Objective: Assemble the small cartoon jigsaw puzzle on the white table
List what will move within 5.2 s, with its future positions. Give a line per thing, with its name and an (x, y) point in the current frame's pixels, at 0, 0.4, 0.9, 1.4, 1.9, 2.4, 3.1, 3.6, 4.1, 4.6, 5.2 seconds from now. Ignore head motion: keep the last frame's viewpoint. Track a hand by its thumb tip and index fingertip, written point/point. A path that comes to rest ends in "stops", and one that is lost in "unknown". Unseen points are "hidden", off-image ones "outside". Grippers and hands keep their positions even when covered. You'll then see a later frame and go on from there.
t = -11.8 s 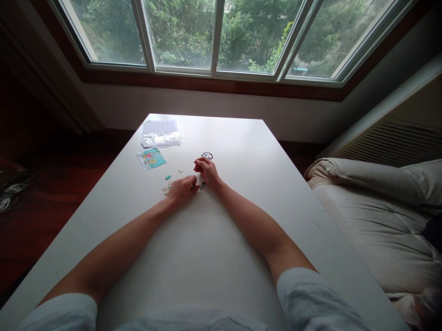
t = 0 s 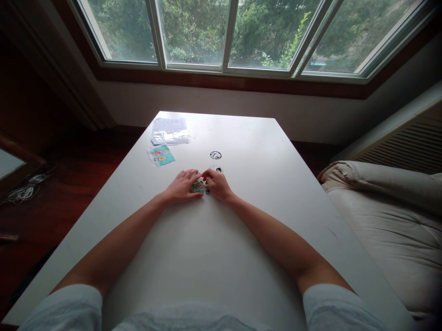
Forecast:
pile of small jigsaw pieces: (197, 188) (198, 186) (193, 182) (193, 181) (192, 176) (195, 168) (194, 166) (193, 163) (191, 165) stops
left hand: (202, 195)/(204, 175) (209, 191)/(206, 178) (205, 181)/(207, 175) (202, 183)/(202, 175) (203, 179)/(204, 168) (206, 167)/(206, 161) (204, 167)/(205, 164) (204, 162)/(204, 160) (203, 165)/(203, 164) (174, 177)/(170, 167) (199, 171)/(190, 158)
right hand: (208, 177)/(202, 178) (213, 171)/(208, 170) (216, 170)/(210, 169) (217, 169)/(211, 169) (215, 170)/(209, 170) (215, 170)/(210, 169) (221, 165)/(217, 165) (220, 172)/(216, 174) (219, 177)/(215, 178) stops

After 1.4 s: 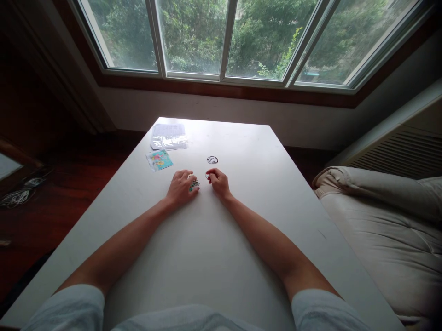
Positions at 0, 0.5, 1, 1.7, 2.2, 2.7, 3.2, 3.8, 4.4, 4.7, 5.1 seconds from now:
pile of small jigsaw pieces: (189, 186) (189, 181) (192, 174) (191, 172) (190, 169) (188, 171) (187, 174) (187, 173) (189, 172) stops
left hand: (198, 188)/(198, 181) (199, 184)/(200, 174) (202, 173)/(202, 167) (200, 172)/(201, 170) (200, 168)/(200, 167) (199, 171)/(199, 170) (172, 182)/(169, 173) (195, 177)/(187, 164) (197, 175)/(193, 166) (199, 176)/(194, 166) (201, 178)/(194, 165)
right hand: (211, 175)/(206, 174) (209, 176)/(204, 176) (210, 176)/(205, 175) (215, 171)/(211, 172) (214, 178)/(210, 179) (213, 182)/(210, 183) stops

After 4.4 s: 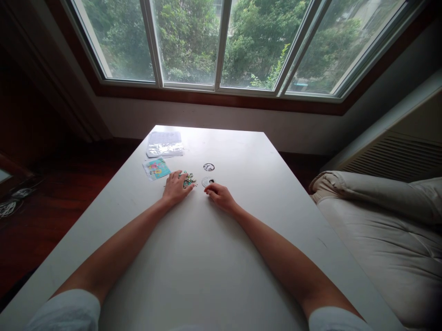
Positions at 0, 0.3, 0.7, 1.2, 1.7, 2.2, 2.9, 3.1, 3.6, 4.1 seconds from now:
left hand: (192, 184)/(188, 174) (194, 185)/(189, 174) (196, 186)/(189, 173) (200, 185)/(201, 176) (198, 181)/(198, 177) (200, 186)/(198, 173) (199, 185)/(201, 179) (198, 185)/(199, 183) (200, 182)/(199, 178) (199, 179)/(200, 172)

